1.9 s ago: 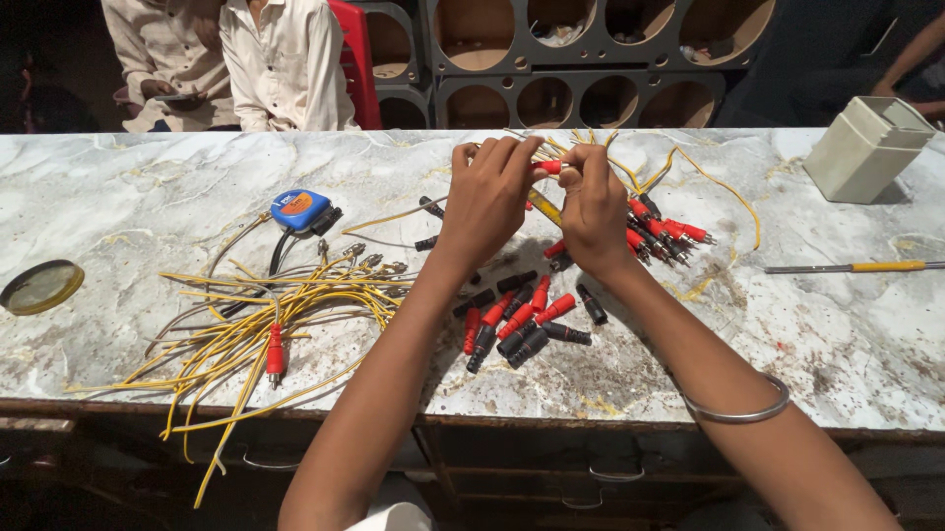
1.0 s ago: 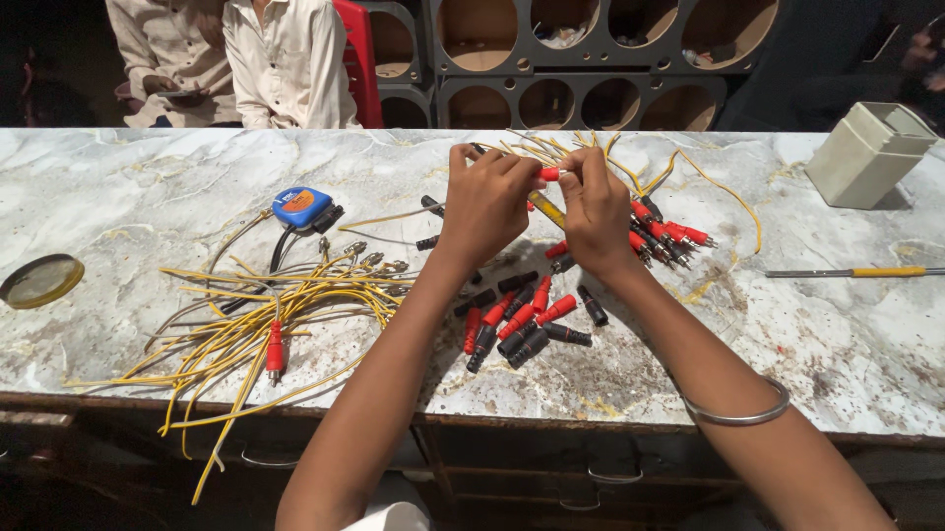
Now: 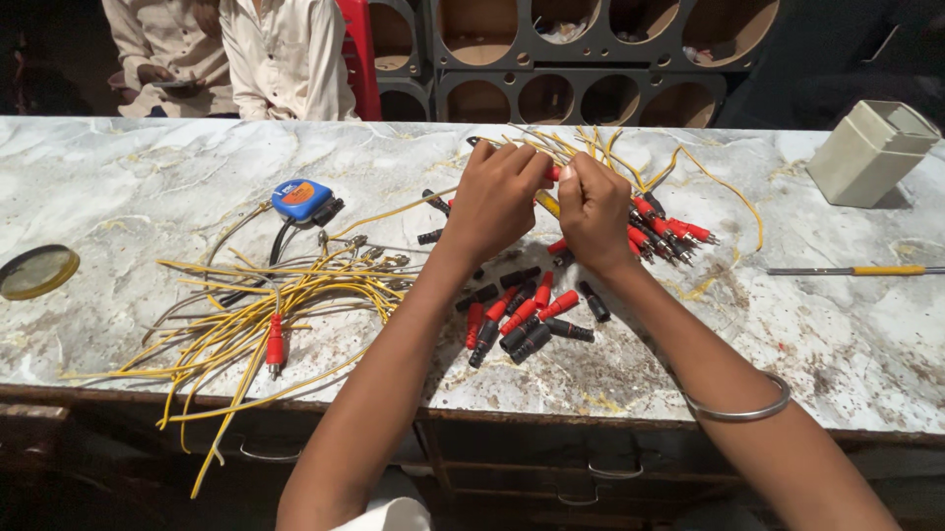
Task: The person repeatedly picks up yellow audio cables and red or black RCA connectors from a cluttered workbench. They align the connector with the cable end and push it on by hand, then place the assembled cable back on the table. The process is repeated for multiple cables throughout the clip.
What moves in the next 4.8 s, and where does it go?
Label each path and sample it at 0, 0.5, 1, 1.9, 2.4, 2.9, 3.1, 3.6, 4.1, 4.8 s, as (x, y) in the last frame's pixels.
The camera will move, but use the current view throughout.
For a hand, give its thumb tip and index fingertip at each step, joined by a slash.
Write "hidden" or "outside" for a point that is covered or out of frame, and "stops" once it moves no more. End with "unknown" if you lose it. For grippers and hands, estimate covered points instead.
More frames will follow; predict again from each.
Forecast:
left hand: (535, 178)/(536, 176) (532, 178)/(535, 176) (526, 171)/(526, 172) (533, 161)/(529, 164) (527, 170)/(534, 166) (530, 164)/(531, 163) (529, 170)/(533, 167) (538, 172)/(533, 173) (535, 171)/(532, 170) (535, 168)/(537, 156)
right hand: (564, 164)/(571, 178) (566, 163)/(566, 174) (561, 168)/(560, 171) (557, 169)/(552, 132) (562, 161)/(557, 144) (594, 147)/(592, 142) (578, 158)/(572, 150) (570, 159)/(568, 175) (567, 167)/(561, 176) (577, 154)/(557, 174)

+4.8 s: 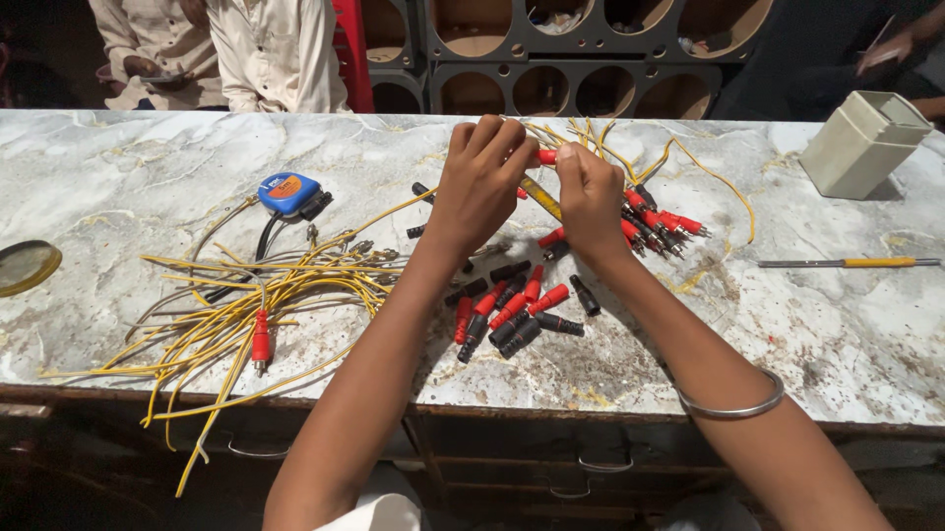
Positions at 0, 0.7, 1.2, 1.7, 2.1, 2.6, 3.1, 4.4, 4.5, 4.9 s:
yellow cable with red RCA plug: (545, 156) (476, 85) (620, 189) hidden hidden hidden hidden hidden hidden hidden
red RCA connector sleeve: (521, 193) (521, 193) (521, 193) (521, 193) (521, 193) (521, 193) (522, 194) hidden hidden (503, 146)
yellow audio cable with metal tip: hidden hidden hidden hidden hidden (379, 257) (413, 139) (531, 147) (534, 154) (552, 136)
left hand: (527, 161)/(529, 149) (474, 97)/(468, 92) (606, 176)/(626, 162) (417, 145)/(425, 139) (382, 138)/(389, 136) (366, 250)/(369, 245) (416, 146)/(404, 143) (525, 159)/(521, 151) (523, 158)/(520, 147) (512, 147)/(499, 142)
right hand: (569, 147)/(549, 166) (511, 187)/(517, 202) (487, 218)/(492, 216) (592, 150)/(588, 136) (505, 212)/(497, 185) (508, 218)/(499, 199) (524, 201)/(520, 195) (543, 160)/(539, 139) (554, 150)/(551, 142) (589, 136)/(590, 145)

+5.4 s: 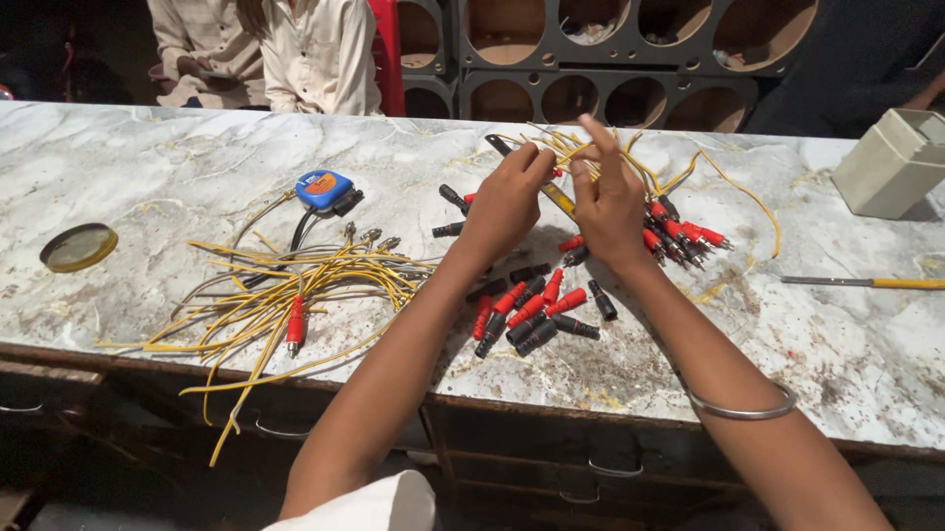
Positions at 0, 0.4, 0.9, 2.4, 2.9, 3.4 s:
red RCA connector sleeve: (555, 173) (513, 151) (491, 148) (542, 156) stops
yellow audio cable with metal tip: (571, 159) (561, 146) (553, 139) (605, 155) (617, 151) (603, 125)
left hand: (539, 181)/(549, 165) (509, 160)/(514, 147) (473, 139)/(474, 141) (520, 138)/(542, 142) (522, 140)/(532, 179) (523, 146)/(516, 166)
right hand: (577, 162)/(586, 129) (593, 153)/(599, 161) (605, 149)/(611, 160) (557, 178)/(564, 165) (567, 166)/(567, 158) (573, 175)/(576, 158)

